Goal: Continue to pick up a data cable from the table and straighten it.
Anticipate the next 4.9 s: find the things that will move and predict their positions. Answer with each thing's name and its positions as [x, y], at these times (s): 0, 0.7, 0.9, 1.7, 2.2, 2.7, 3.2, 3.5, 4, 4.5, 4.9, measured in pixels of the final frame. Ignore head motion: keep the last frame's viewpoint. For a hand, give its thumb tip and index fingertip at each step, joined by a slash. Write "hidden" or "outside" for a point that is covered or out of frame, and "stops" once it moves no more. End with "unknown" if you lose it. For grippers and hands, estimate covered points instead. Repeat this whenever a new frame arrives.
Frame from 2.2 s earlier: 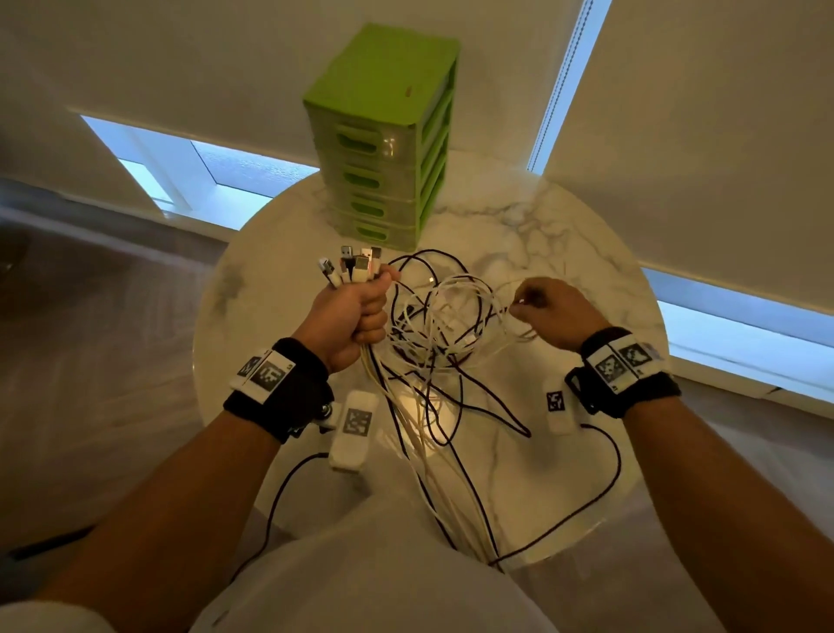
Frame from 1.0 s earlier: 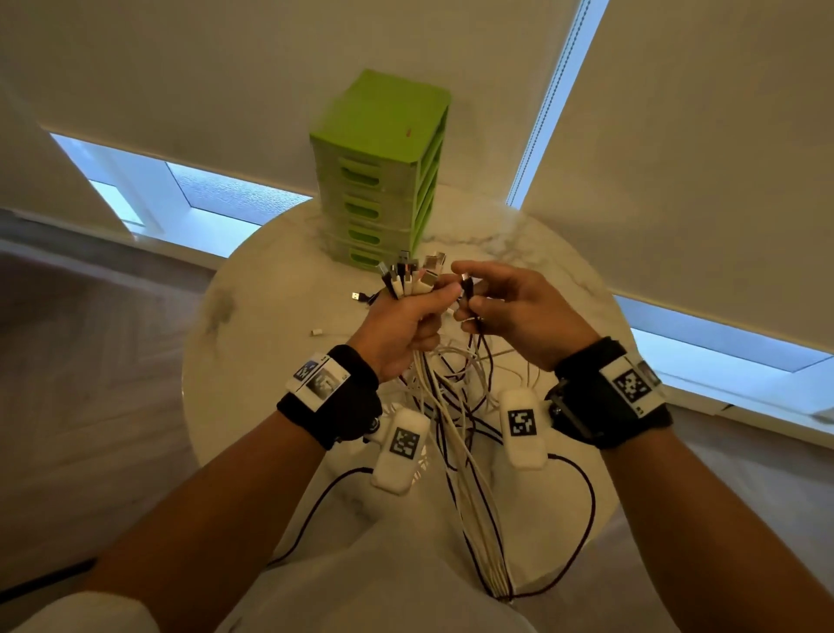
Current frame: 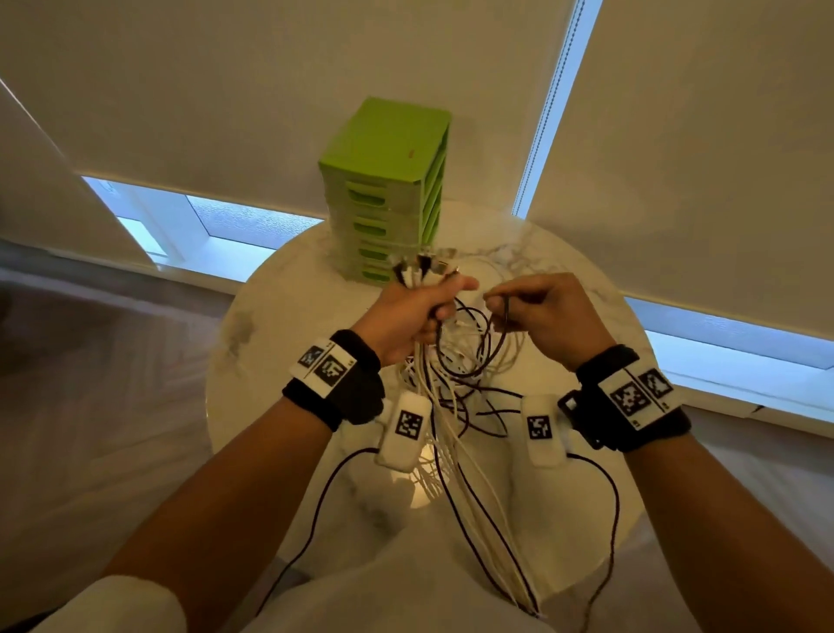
bundle of black and white data cables: [424, 359] [422, 345] [412, 347] [429, 378] [405, 363] [403, 347] [437, 322] [445, 351] [443, 373] [419, 364] [392, 332]
black data cable: [489, 346] [366, 249] [345, 239] [522, 233] [260, 211] [258, 218] [281, 226] [337, 241] [388, 257] [497, 419] [263, 284]
tangle of black and white cables: [463, 363] [457, 357] [454, 351] [465, 350] [456, 346] [482, 347] [482, 347] [482, 347] [482, 347] [464, 352] [465, 361]
left hand: [459, 281]/[473, 288] [444, 234]/[460, 252] [423, 227]/[444, 243] [463, 299]/[471, 313] [414, 254]/[421, 269] [402, 237]/[417, 251] [451, 211]/[479, 214] [497, 278]/[495, 268] [499, 315]/[497, 300] [452, 289]/[451, 290] [392, 239]/[399, 242]
right hand: [492, 302]/[483, 293] [464, 357]/[458, 353] [508, 349]/[512, 360] [480, 242]/[473, 227] [514, 315]/[512, 331] [538, 274]/[539, 253] [475, 290]/[477, 312] [496, 248]/[483, 275] [504, 213]/[495, 239] [480, 359]/[479, 336] [508, 395]/[531, 404]

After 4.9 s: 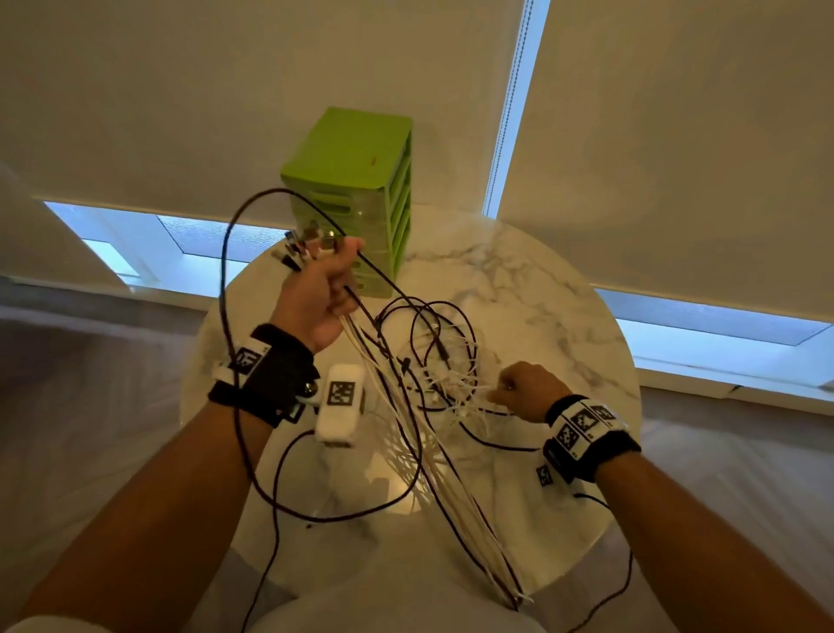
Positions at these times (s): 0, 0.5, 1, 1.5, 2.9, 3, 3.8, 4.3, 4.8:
bundle of black and white data cables: [361, 339] [386, 350] [416, 362] [419, 403] [348, 392] [356, 392] [430, 413] [451, 420] [455, 375]
black data cable: [224, 300] [319, 311] [524, 531] [554, 515] [495, 507] [497, 501] [525, 547] [537, 540] [569, 468]
tangle of black and white cables: [440, 363] [458, 371] stops
left hand: [354, 247]/[360, 250] [400, 259]/[408, 265] [439, 283]/[451, 281] [433, 325]/[432, 325] [328, 301]/[341, 313] [353, 305]/[370, 316] [466, 346]/[461, 364] [480, 349]/[475, 359] [474, 260]/[488, 291]
right hand: [485, 394]/[508, 401] [421, 316]/[412, 313] [492, 266]/[486, 291] [460, 351]/[450, 338] [550, 360]/[556, 347] [539, 329]/[538, 316] [438, 296]/[417, 289] [444, 297]/[424, 274] [529, 394]/[523, 404]

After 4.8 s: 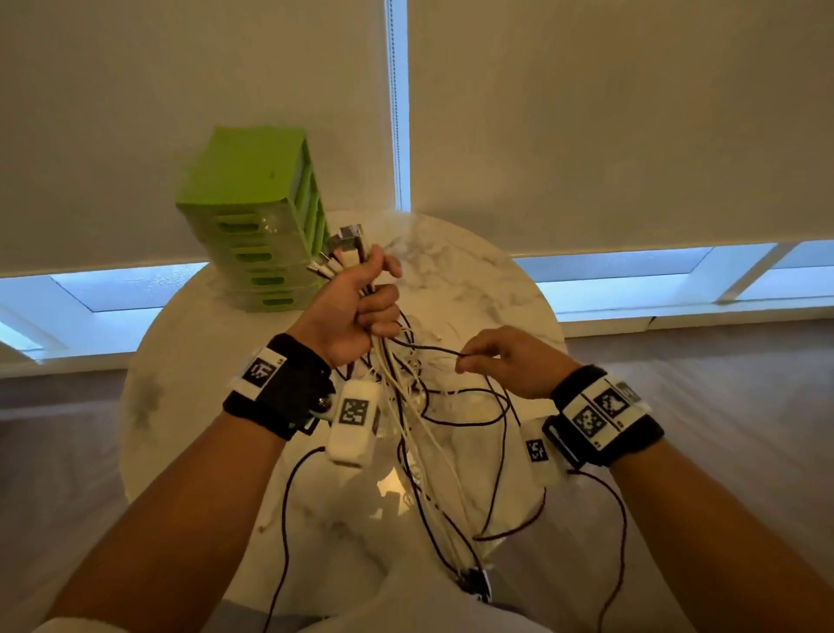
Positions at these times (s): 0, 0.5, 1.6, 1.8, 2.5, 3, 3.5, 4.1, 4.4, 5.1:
bundle of black and white data cables: [384, 355] [458, 391] [544, 346] [569, 340] [585, 341] [534, 350] [443, 374] [348, 398] [326, 403] [288, 386]
black data cable: [502, 411] [580, 394] [657, 405] [617, 364] hidden hidden hidden hidden hidden hidden
left hand: [379, 246]/[396, 271] [505, 329]/[517, 325] [537, 244]/[549, 277] [549, 252]/[565, 286] [606, 251]/[632, 296] [544, 264]/[574, 292] [444, 289]/[449, 322] [350, 313]/[350, 314] [335, 360]/[336, 338] [256, 296]/[264, 302]
right hand: [459, 358]/[457, 369] [548, 293]/[542, 322] [685, 348]/[685, 316] [638, 341]/[640, 307] [631, 351]/[630, 350] [630, 366]/[629, 363] [468, 287]/[455, 280] [262, 315]/[288, 312] [267, 316]/[280, 322] [263, 401]/[267, 397]

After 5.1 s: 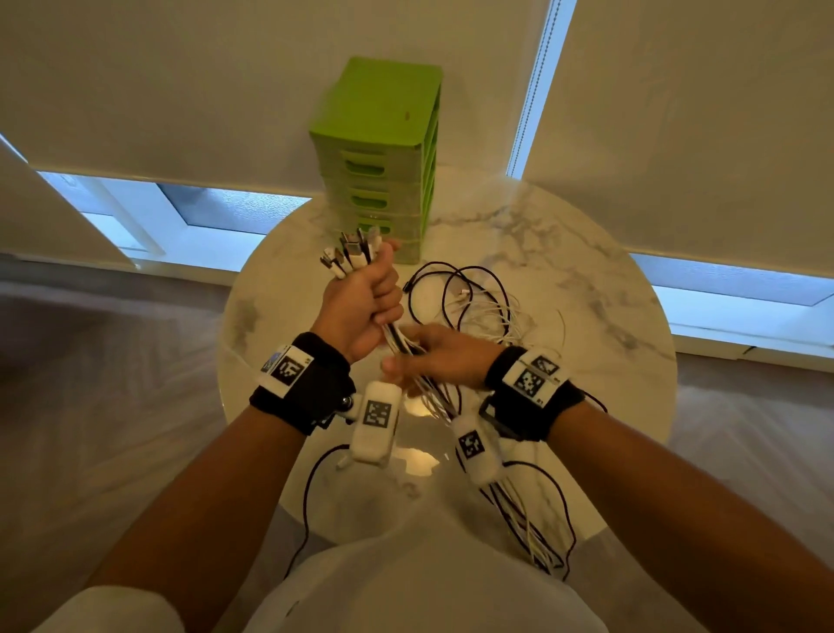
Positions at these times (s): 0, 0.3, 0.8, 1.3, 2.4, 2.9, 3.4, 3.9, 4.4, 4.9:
bundle of black and white data cables: [401, 346] [388, 357] [377, 365] [387, 360] [437, 364] [420, 353] [432, 338] [451, 340] [462, 336] [472, 334]
white data cable: hidden hidden [523, 350] [513, 349] [554, 199] [551, 223] [473, 295] [481, 313] [485, 309] [489, 335]
left hand: [387, 247]/[396, 255] [368, 259]/[357, 299] [373, 268]/[353, 293] [386, 269]/[369, 289] [474, 290]/[477, 300] [443, 268]/[437, 269] [428, 257]/[430, 247] [462, 259]/[466, 266] [475, 257]/[479, 253] [487, 266]/[492, 270]
right hand: [377, 355]/[375, 351] [400, 397]/[400, 389] [523, 333]/[518, 323] [512, 322]/[506, 324] [612, 120]/[616, 119] [620, 221]/[613, 211] [474, 280]/[470, 293] [462, 280]/[462, 295] [476, 224]/[461, 215] [480, 232]/[464, 231]

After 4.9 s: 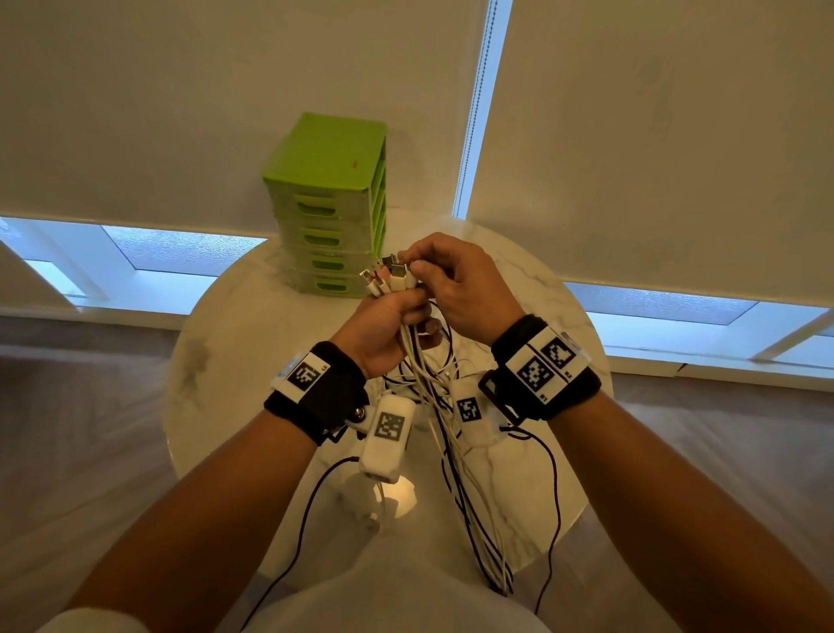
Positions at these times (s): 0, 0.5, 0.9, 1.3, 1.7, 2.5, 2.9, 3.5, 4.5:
bundle of black and white data cables: [417, 355] [420, 372] [393, 323] [424, 318] [455, 325] [439, 346] [411, 323] [423, 317] [392, 328]
white data cable: [433, 355] [435, 367] [461, 345] [523, 298] [589, 230] [618, 199] [553, 150] [550, 123] [534, 261]
left hand: [428, 293]/[432, 296] [439, 301]/[445, 306] [379, 201]/[394, 235] [460, 245]/[475, 227] [491, 233]/[503, 244] [476, 269]/[483, 281] [413, 221]/[428, 235] [434, 214]/[456, 213] [447, 254]/[434, 274]
right hand: [419, 263]/[404, 262] [424, 262]/[407, 252] [475, 354]/[476, 358] [510, 265]/[500, 280] [522, 219]/[527, 192] [490, 236]/[488, 213] [507, 311]/[508, 327] [448, 275]/[445, 284] [545, 263]/[528, 267]

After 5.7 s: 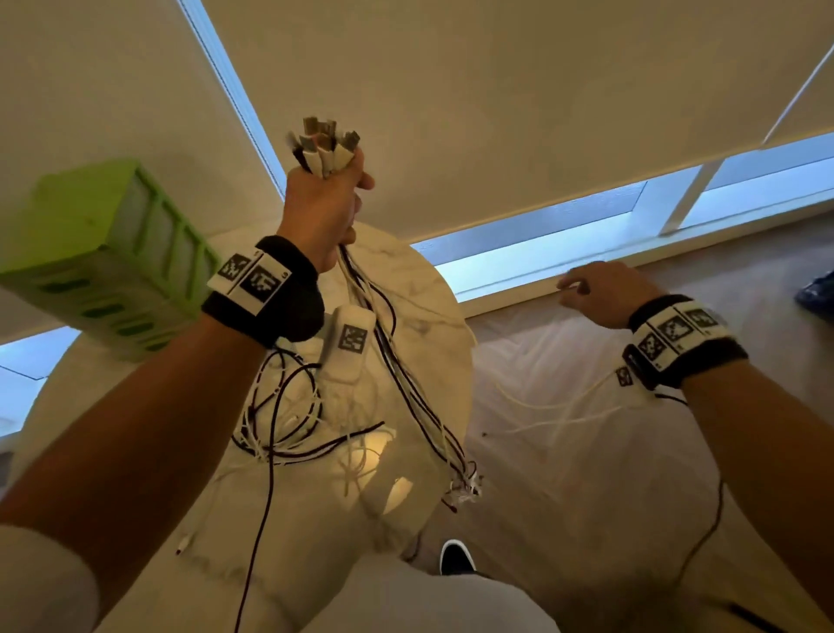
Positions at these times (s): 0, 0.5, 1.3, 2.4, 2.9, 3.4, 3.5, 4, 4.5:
bundle of black and white data cables: [358, 281] [468, 266] [468, 264] [235, 410] [164, 481] [126, 529] [131, 526] [139, 523] [139, 508]
tangle of black and white cables: [297, 411] [297, 411] [297, 411] [297, 411] [297, 411] [259, 420] [234, 422] [267, 386] [283, 366]
left hand: [358, 147]/[366, 184] [445, 123]/[448, 175] [440, 107]/[437, 165] [224, 316]/[198, 351] [156, 391]/[154, 411] [114, 440]/[131, 444] [119, 440]/[136, 444] [123, 439]/[134, 443] [113, 434]/[122, 435]
right hand: [559, 299]/[559, 293] [450, 325]/[453, 278] [459, 307]/[483, 234] [160, 271]/[162, 246] [130, 354]/[146, 380] [258, 391]/[270, 366] [221, 462]/[221, 418] [244, 403]/[236, 380] [247, 419]/[245, 412]

